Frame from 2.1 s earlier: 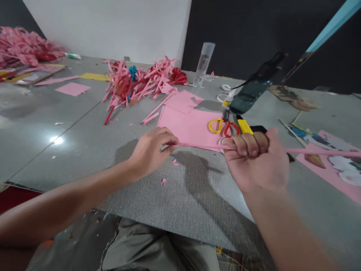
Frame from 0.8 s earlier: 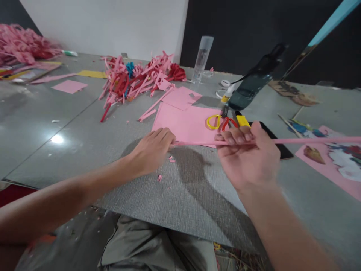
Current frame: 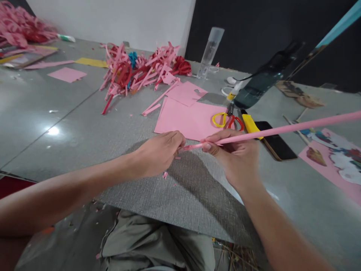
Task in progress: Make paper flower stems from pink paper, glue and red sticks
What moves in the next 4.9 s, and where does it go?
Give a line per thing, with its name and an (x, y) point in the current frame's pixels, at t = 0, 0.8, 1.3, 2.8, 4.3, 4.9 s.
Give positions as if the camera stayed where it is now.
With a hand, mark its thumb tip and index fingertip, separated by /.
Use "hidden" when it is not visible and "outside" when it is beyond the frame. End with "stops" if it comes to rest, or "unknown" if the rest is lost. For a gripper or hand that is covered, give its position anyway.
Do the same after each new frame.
long pink paper-wrapped stick: (265, 133) (276, 134) (266, 156) (275, 145) (265, 106) (271, 90)
left hand: (178, 146)/(179, 151) (181, 141)/(182, 138) (178, 132)/(182, 135) (175, 130)/(177, 138) (191, 150)/(187, 152) (192, 147)/(185, 148)
right hand: (199, 143)/(207, 142) (217, 133)/(224, 132) (208, 142)/(215, 141) (225, 133)/(229, 138) (217, 129)/(227, 122) (194, 140)/(194, 145)

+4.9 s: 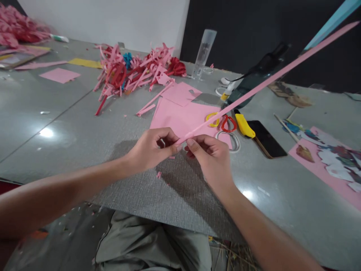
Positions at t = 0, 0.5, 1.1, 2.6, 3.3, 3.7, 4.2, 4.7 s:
long pink paper-wrapped stick: (257, 90) (249, 96) (241, 101) (244, 101) (237, 109) (227, 80) (190, 67) (195, 60)
left hand: (184, 146)/(178, 147) (186, 146)/(182, 148) (181, 143)/(177, 153) (182, 142)/(180, 146) (186, 141)/(176, 155) (176, 131)/(169, 145) (162, 118)/(159, 131) (162, 117)/(159, 130)
right hand: (186, 139)/(187, 144) (190, 139)/(190, 144) (187, 141)/(189, 148) (191, 136)/(191, 141) (189, 140)/(189, 146) (188, 135)/(188, 142) (188, 149)/(178, 142) (175, 172)/(169, 173)

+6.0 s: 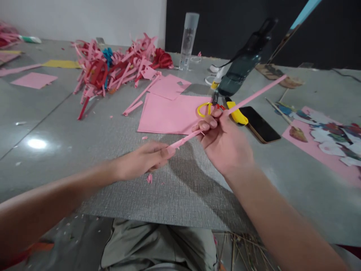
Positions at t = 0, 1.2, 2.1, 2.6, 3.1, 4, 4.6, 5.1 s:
long pink paper-wrapped stick: (228, 112) (200, 85) (200, 81) (207, 15) (195, 26) (177, 82) (172, 80) (182, 43)
left hand: (177, 147)/(157, 161) (172, 125)/(162, 147) (164, 123)/(153, 147) (168, 124)/(174, 133) (161, 116)/(164, 133) (168, 125)/(151, 135) (164, 126)/(148, 139) (169, 143)/(172, 149)
right hand: (222, 99)/(221, 117) (209, 75)/(208, 83) (219, 56)/(220, 63) outside/(196, 57) (180, 28)/(178, 81) (172, 80)/(175, 92) (166, 79)/(171, 90) (171, 23)/(185, 69)

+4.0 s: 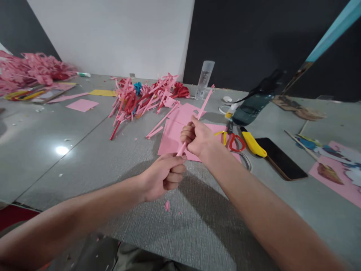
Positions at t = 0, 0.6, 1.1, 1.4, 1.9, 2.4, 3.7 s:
long pink paper-wrapped stick: (197, 119) (194, 119) (210, 106) (219, 96) (238, 81) (247, 86) (268, 108)
left hand: (189, 157)/(172, 162) (187, 159)/(171, 168) (196, 181)/(196, 184) (196, 180)/(195, 183) (191, 162)/(194, 172) (193, 145)/(191, 151) (204, 157)/(196, 170)
right hand: (191, 114)/(194, 125) (187, 114)/(192, 125) (201, 90)/(211, 121) (216, 74)/(217, 119) (235, 64)/(226, 116) (227, 90)/(223, 105) (252, 97)/(264, 113)

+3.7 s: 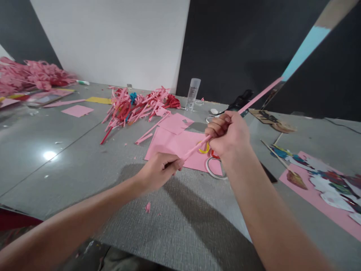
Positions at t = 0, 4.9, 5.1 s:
left hand: (182, 160)/(177, 172) (140, 226)/(154, 198) (166, 232)/(175, 211)
right hand: (222, 111)/(231, 124) outside unknown

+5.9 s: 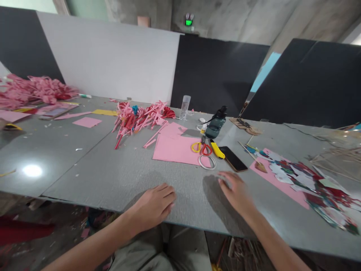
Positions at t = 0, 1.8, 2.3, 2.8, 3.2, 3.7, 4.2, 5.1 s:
yellow and black utility knife: (217, 150) (181, 184) (180, 183) (180, 182) (180, 190) (182, 196) (186, 196) (182, 193)
left hand: (171, 204)/(173, 205) (159, 202)/(161, 181) (162, 205)/(161, 181) (163, 209)/(161, 181) (163, 208)/(161, 181) (159, 203)/(161, 180) (158, 202)/(161, 180) (153, 197)/(160, 182)
right hand: (220, 177)/(216, 173) (203, 201)/(188, 191) (202, 198)/(187, 189) (202, 199)/(187, 190) (206, 208)/(187, 198) (210, 209)/(190, 201) (212, 213)/(191, 204) (208, 210)/(190, 201)

